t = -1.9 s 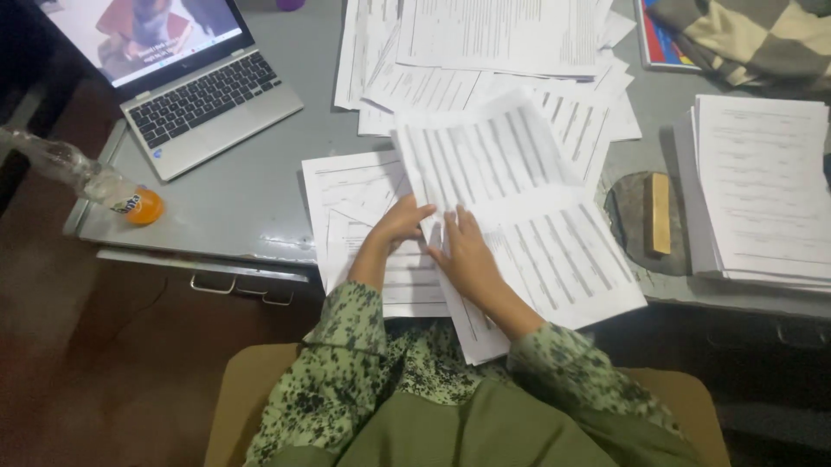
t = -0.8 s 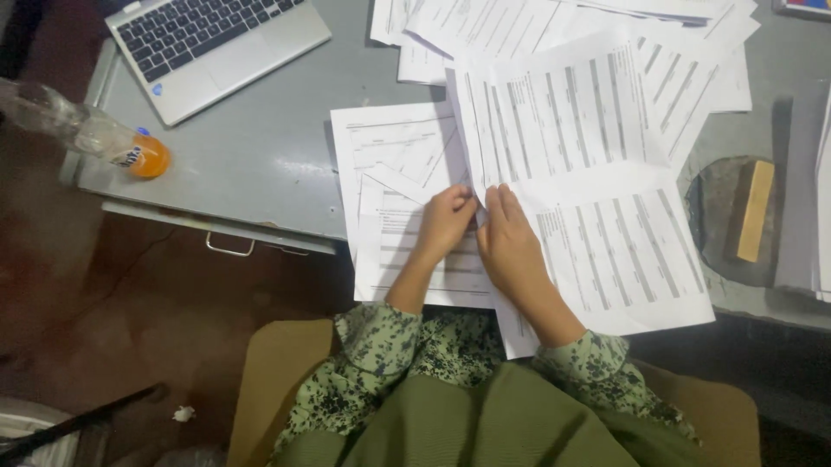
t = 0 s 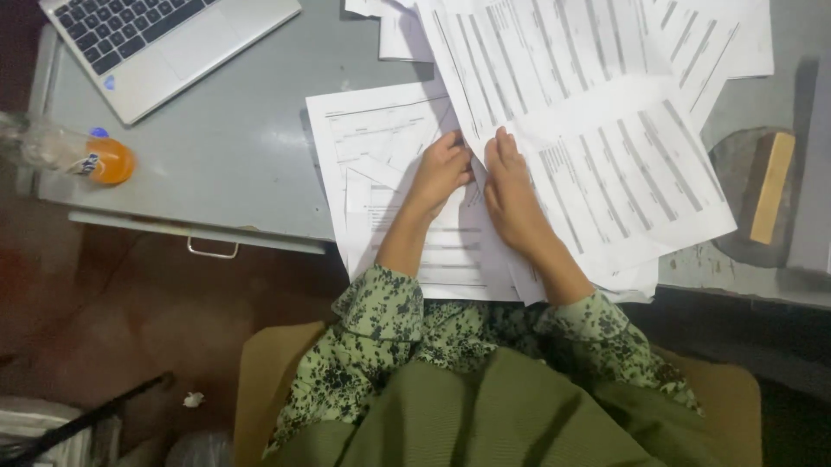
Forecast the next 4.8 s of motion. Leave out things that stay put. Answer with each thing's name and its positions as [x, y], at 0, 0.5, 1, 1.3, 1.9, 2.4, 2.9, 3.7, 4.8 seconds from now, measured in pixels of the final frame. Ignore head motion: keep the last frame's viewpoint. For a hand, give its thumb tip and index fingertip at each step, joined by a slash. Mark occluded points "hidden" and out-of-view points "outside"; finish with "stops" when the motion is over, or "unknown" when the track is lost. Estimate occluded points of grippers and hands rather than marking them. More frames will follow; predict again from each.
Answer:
large printed sheets with grey bars and a centre crease: [578, 110] [580, 93] [584, 98] [550, 96] [541, 89] [537, 92] [544, 92] [490, 85] [807, 160]
left hand: [476, 152]/[474, 131] [472, 153]/[473, 129] [473, 146]/[483, 148] [482, 174]/[483, 169] [487, 194]/[486, 184] [479, 197]/[479, 187] [479, 194]/[477, 194] [420, 157]/[407, 166] outside
right hand: [490, 185]/[489, 144] [505, 164]/[501, 127] [490, 189]/[481, 151] [499, 194]/[491, 170] [509, 204]/[499, 193] [509, 203]/[501, 187] [512, 217]/[513, 197] outside outside

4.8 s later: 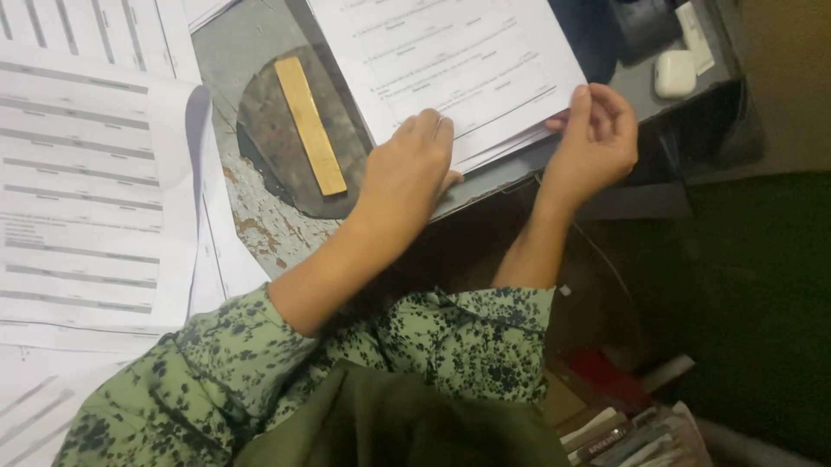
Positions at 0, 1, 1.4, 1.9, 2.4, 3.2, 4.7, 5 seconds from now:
printed question pages of a thick paper stack: [448, 54] [453, 65] [453, 61] [452, 59] [437, 61] [437, 66] [404, 29] [404, 29]
left hand: [452, 177]/[440, 147] [448, 150]/[442, 149] [446, 145]/[450, 143] [448, 141]/[443, 138] [431, 137]/[426, 117] [470, 162]/[440, 109] [10, 432]/[4, 407] outside
right hand: [585, 91]/[592, 89] [523, 100]/[529, 71] [505, 112]/[510, 84] [497, 125]/[506, 102] [504, 122]/[511, 104] [497, 131]/[492, 82] [465, 154]/[464, 138] outside

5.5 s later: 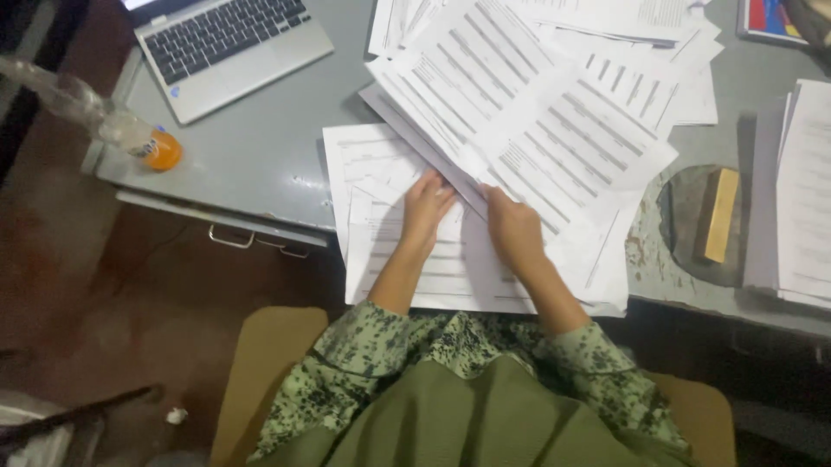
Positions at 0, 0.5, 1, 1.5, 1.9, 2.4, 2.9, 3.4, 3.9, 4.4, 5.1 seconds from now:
large printed sheets with grey bars and a centre crease: [519, 119] [511, 128] [509, 124] [509, 125] [510, 124] [510, 126] [512, 131] [498, 167] [509, 169] [517, 167] [502, 170]
left hand: [440, 179]/[435, 174] [455, 200]/[455, 198] [453, 196]/[456, 193] [451, 197]/[458, 194] [450, 200]/[456, 197] [448, 193]/[454, 196] [441, 178]/[434, 175] [417, 144]/[416, 137] [425, 137]/[414, 132] [424, 134]/[414, 128] [424, 143]/[415, 137]
right hand: [491, 204]/[486, 189] [469, 213]/[458, 190] [477, 207]/[466, 195] [477, 207]/[469, 193] [476, 208]/[468, 194] [473, 213]/[468, 194] [492, 278]/[494, 219] [492, 230]/[502, 169] [487, 225]/[490, 170] [423, 194]/[435, 145] [527, 212]/[559, 174]

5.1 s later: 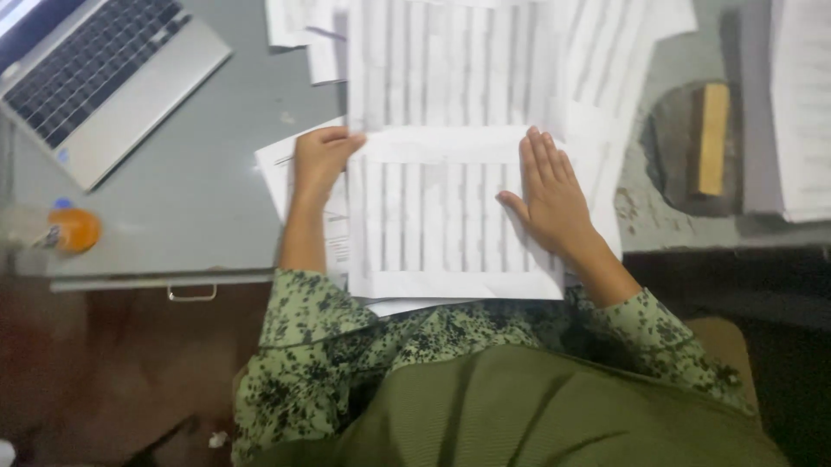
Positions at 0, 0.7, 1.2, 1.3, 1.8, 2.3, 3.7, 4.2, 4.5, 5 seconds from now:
large printed sheets with grey bars and a centre crease: [461, 143] [464, 139] [465, 142] [464, 147] [467, 145] [469, 145] [478, 135] [479, 133] [482, 135] [470, 135]
left hand: [366, 140]/[354, 133] [367, 139]/[351, 131] [369, 139]/[352, 130] [371, 141]/[354, 132] [369, 143]/[353, 132] [376, 152]/[354, 143] [386, 157]/[366, 154] [385, 158]/[364, 156] stops
right hand: [497, 198]/[523, 144] [523, 190]/[553, 154] [530, 190]/[551, 158] [532, 195]/[555, 160] [540, 185]/[554, 152] [510, 222]/[529, 171] [415, 202]/[402, 163] [464, 174]/[478, 134] [475, 171]/[491, 130] [506, 159]/[531, 120]

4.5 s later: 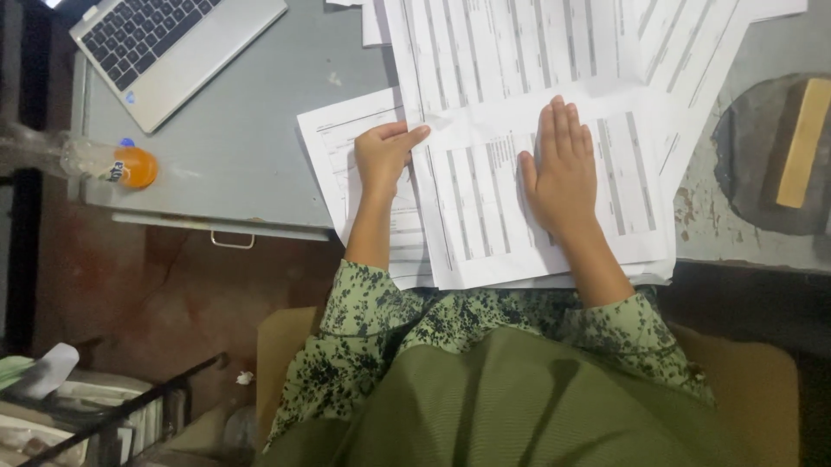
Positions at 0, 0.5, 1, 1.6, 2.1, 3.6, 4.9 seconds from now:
large printed sheets with grey bars and a centre crease: [535, 113] [522, 112] [524, 113] [522, 114] [524, 114] [532, 112] [504, 119]
right hand: [522, 151]/[546, 109] [558, 142]/[593, 102] [583, 131]/[627, 93] [586, 125]/[645, 99] [584, 125]/[606, 94] [431, 197]/[424, 153] [436, 285]/[425, 275]

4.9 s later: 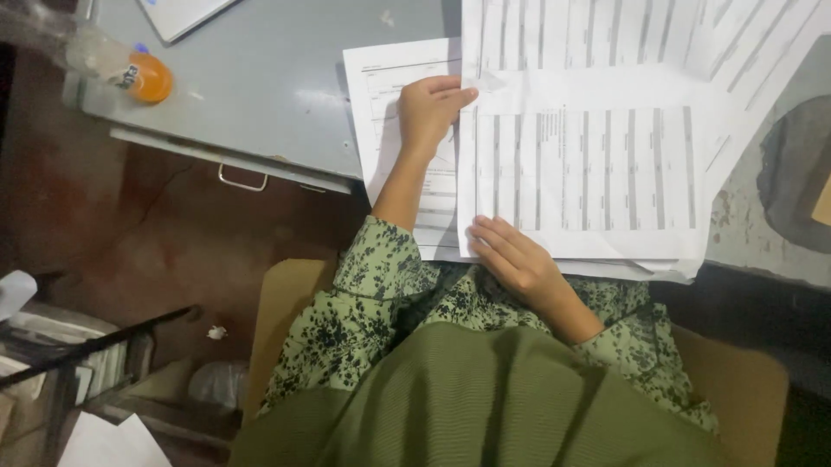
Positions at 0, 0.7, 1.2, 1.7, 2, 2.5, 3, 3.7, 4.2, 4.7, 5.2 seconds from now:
right hand: [474, 254]/[468, 241] [480, 249]/[479, 238] [506, 228]/[503, 219] [468, 256]/[465, 242] [469, 255]/[468, 243] [499, 234]/[499, 223] [573, 184]/[650, 138] [674, 199]/[709, 186] [678, 185]/[712, 184] stops

